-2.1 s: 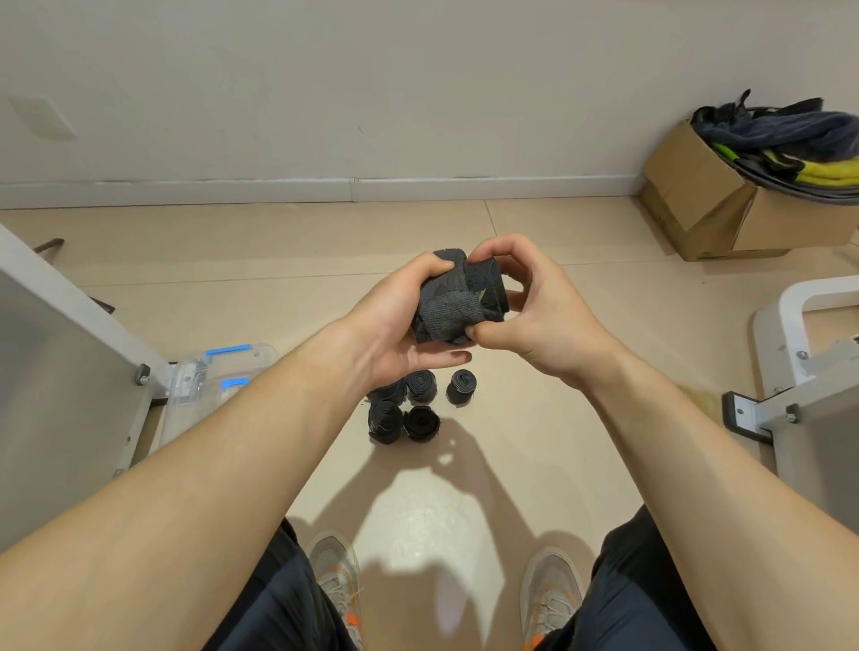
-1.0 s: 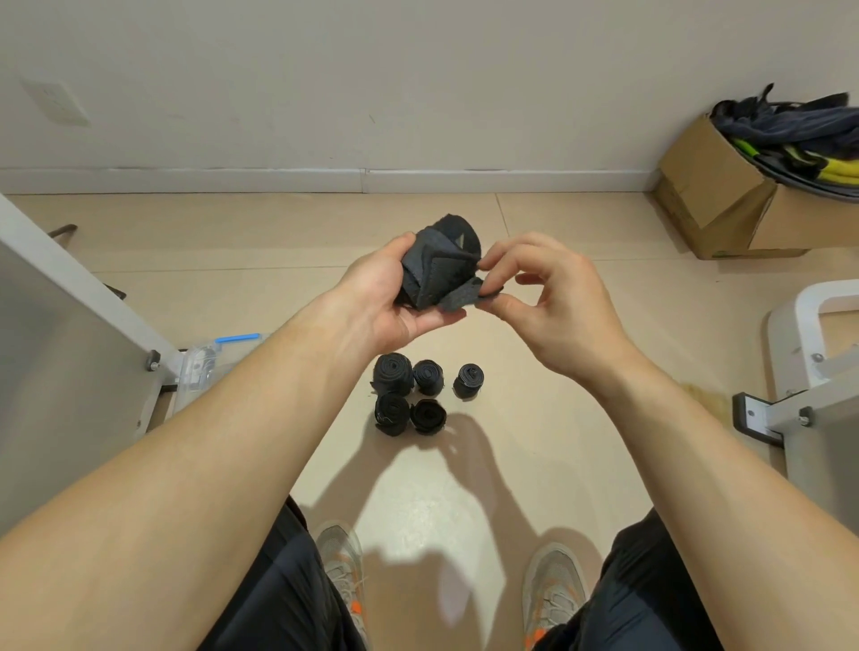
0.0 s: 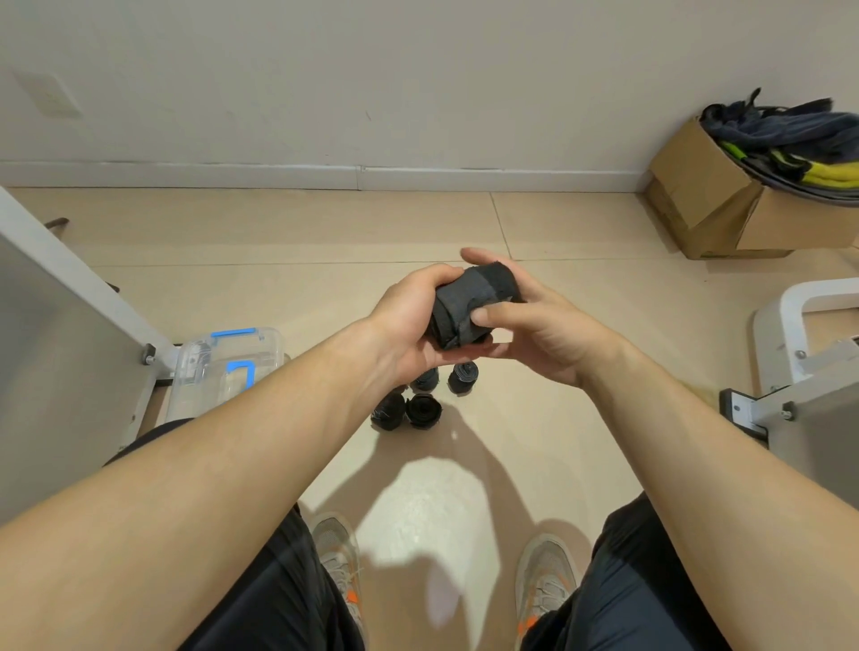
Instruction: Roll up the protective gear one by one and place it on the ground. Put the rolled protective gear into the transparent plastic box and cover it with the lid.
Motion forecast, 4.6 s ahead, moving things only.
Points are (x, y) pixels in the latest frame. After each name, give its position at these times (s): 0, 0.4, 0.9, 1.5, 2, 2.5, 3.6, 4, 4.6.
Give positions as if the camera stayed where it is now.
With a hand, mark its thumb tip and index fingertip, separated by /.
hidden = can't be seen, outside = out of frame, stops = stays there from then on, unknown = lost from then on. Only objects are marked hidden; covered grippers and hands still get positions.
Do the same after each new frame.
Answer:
dark gray rolled wrap: (471, 303) (480, 312) (485, 360) (487, 410) (473, 407) (472, 411) (465, 405) stops
clear plastic box with blue latches: (225, 387) (225, 387) (225, 387) (225, 387) (225, 387) (225, 387) (217, 379) (256, 385) (266, 391)
clear plastic lid with blue handle: (228, 376) (228, 376) (228, 376) (228, 376) (228, 376) (228, 376) (221, 374) (261, 383) (273, 392)
left hand: (463, 276)/(479, 290) (450, 254)/(452, 287) (461, 318)/(466, 344) (459, 412)/(467, 402) (463, 416)/(467, 406) (447, 410)/(451, 411) (218, 421)/(201, 450) (224, 406)/(216, 400) (179, 421)/(181, 420)
right hand: (473, 323)/(459, 258) (471, 291)/(476, 286) (480, 328)/(463, 341) (472, 401)/(494, 401) (470, 409)/(473, 404) (487, 414)/(508, 405) (271, 388)/(294, 370) (334, 351)/(345, 344) (337, 351)/(340, 340)

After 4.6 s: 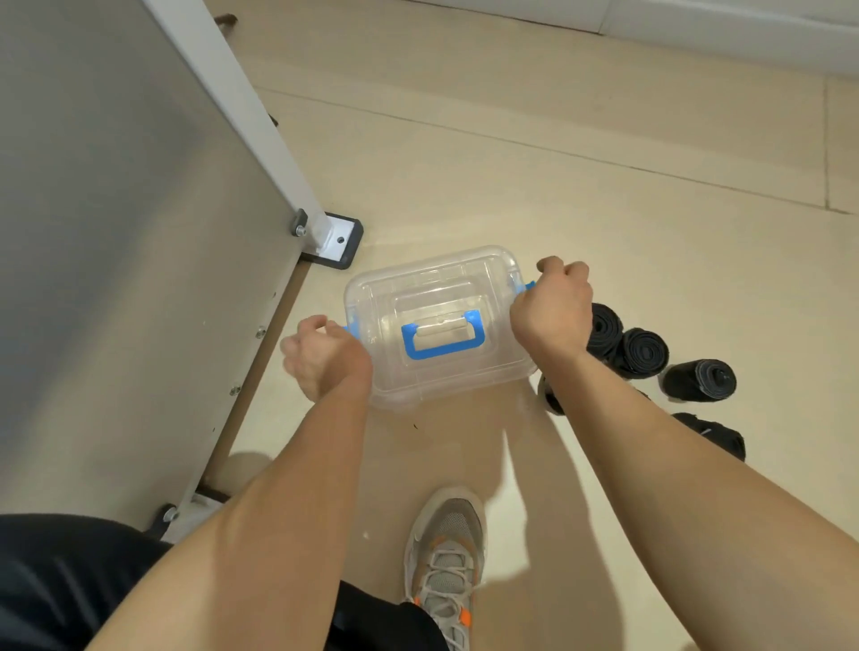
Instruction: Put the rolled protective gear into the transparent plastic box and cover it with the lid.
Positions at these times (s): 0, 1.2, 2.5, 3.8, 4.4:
large black rolled wrap: (601, 330) (601, 330) (608, 334) (389, 279) (397, 307)
black rolled wrap: (618, 411) (618, 411) (617, 403) (490, 329) (453, 296)
clear plastic lid with blue handle: (439, 325) (465, 353) (465, 463) stops
left hand: (322, 324)/(322, 319) (310, 339)/(334, 365) (608, 337)/(608, 311) (392, 293)/(392, 244) (394, 316)/(404, 279)
right hand: (539, 294)/(542, 276) (633, 386)/(605, 383) (568, 406)/(604, 377) (474, 357)/(515, 324) (427, 326)/(475, 297)

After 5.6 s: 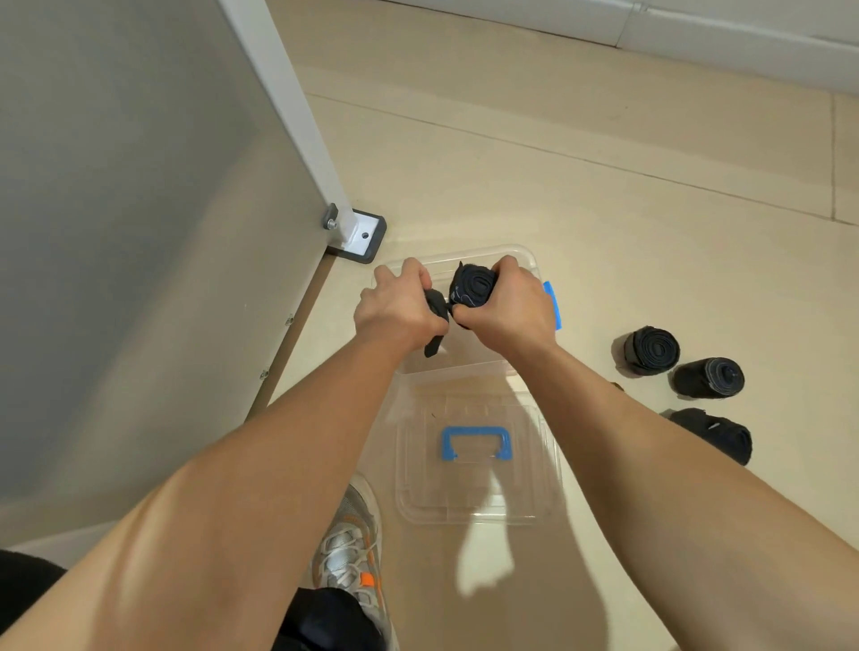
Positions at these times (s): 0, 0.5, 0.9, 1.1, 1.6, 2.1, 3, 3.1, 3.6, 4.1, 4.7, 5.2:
large black rolled wrap: (432, 311) (424, 305) (418, 298) (419, 301) (410, 296) stops
black rolled wrap: (651, 350) (651, 350) (651, 350) (651, 350) (653, 351) (655, 351) (449, 317) (443, 336) (420, 335) (413, 341) (414, 346) (424, 351)
small black rolled wrap: (709, 377) (709, 377) (709, 377) (709, 377) (709, 377) (704, 370) (500, 309) (490, 320) (458, 334) (452, 339) (452, 345) (456, 346)
black rolled wrap: (472, 286) (463, 298) (456, 301) (456, 302) stops
left hand: (437, 322)/(423, 288) (417, 317)/(416, 289) (407, 315)/(423, 295) (406, 323)/(420, 300) (583, 336)/(574, 305) (650, 380)/(681, 329) (465, 338)/(435, 295) (460, 344)/(430, 307) (435, 345)/(407, 309) (443, 343)/(410, 316) (424, 338)/(409, 325) (585, 366)/(575, 352)
right hand: (458, 307)/(490, 286) (455, 321)/(478, 298) (453, 326)/(474, 289) (456, 330)/(478, 291) (625, 337)/(645, 310) (692, 385)/(719, 348) (492, 331)/(509, 295) (479, 340)/(498, 315) (449, 352)/(466, 329) (457, 347)/(468, 326) (454, 349)/(466, 319) (629, 364)/(635, 345)

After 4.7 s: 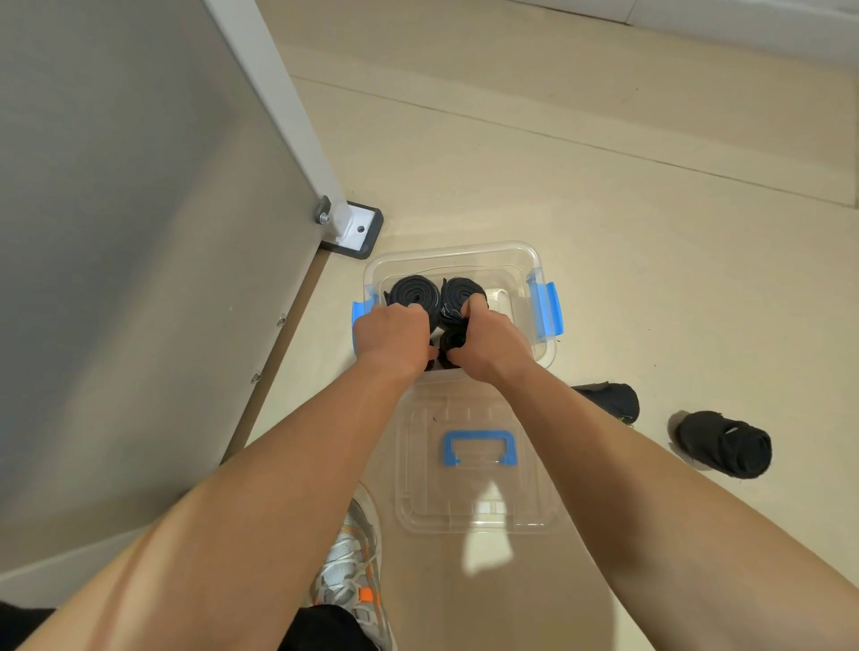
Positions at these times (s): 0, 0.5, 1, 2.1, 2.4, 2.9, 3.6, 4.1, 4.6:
dark gray rolled wrap: (723, 444) (723, 444) (710, 427) (558, 323) (529, 321) (507, 333) (503, 332) (499, 341) (501, 343)
black rolled wrap with yellow lettering: (611, 401) (611, 401) (606, 398) (514, 282) (509, 272) (510, 274) (509, 279) (504, 285) (494, 293)
left hand: (424, 339)/(407, 326) (597, 371)/(585, 355) (616, 411)/(620, 384) (522, 281)/(514, 281) (519, 278)/(494, 255) (510, 293)/(496, 259) (520, 271)/(500, 269) (466, 287)/(476, 269) (474, 317)/(460, 294)
right hand: (456, 350)/(468, 319) (644, 368)/(649, 347) (704, 440)/(714, 406) (560, 316)/(553, 292) (527, 329)/(519, 296) (502, 337)/(491, 309) (489, 341)/(518, 322) (524, 319)/(509, 263) (522, 317)/(514, 293)

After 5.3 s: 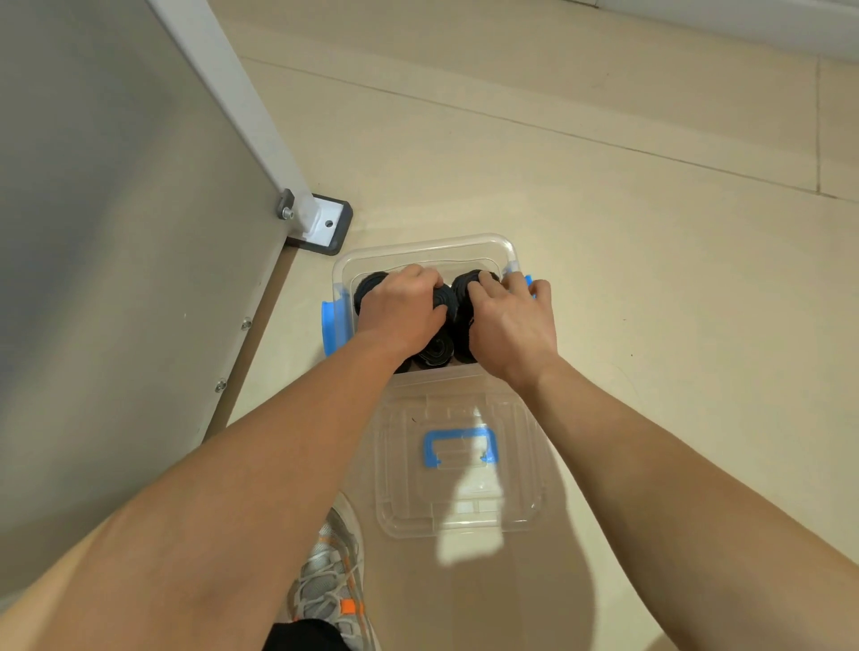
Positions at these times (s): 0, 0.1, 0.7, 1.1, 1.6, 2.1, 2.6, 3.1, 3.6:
clear plastic box with blue latches: (429, 307) (429, 307) (429, 307) (429, 307) (429, 307) (429, 307) (432, 318) (432, 318) (589, 324)
clear plastic lid with blue handle: (459, 454) (459, 454) (458, 456) (507, 468) (453, 367) (430, 307) (431, 309) (431, 311) (603, 317)
left hand: (442, 306)/(435, 283) (432, 306)/(427, 302) (413, 466)/(374, 460) (382, 464)/(395, 473) (333, 383)/(323, 374) (344, 313)/(330, 314) (347, 320)/(305, 331) (340, 318)/(337, 332) (510, 312)/(510, 326)
right hand: (494, 319)/(484, 308) (510, 329)/(496, 301) (531, 467)/(545, 445) (625, 456)/(620, 451) (590, 386)/(586, 372) (521, 311)/(523, 299) (515, 318)/(542, 288) (517, 315)/(524, 318) (699, 350)/(700, 342)

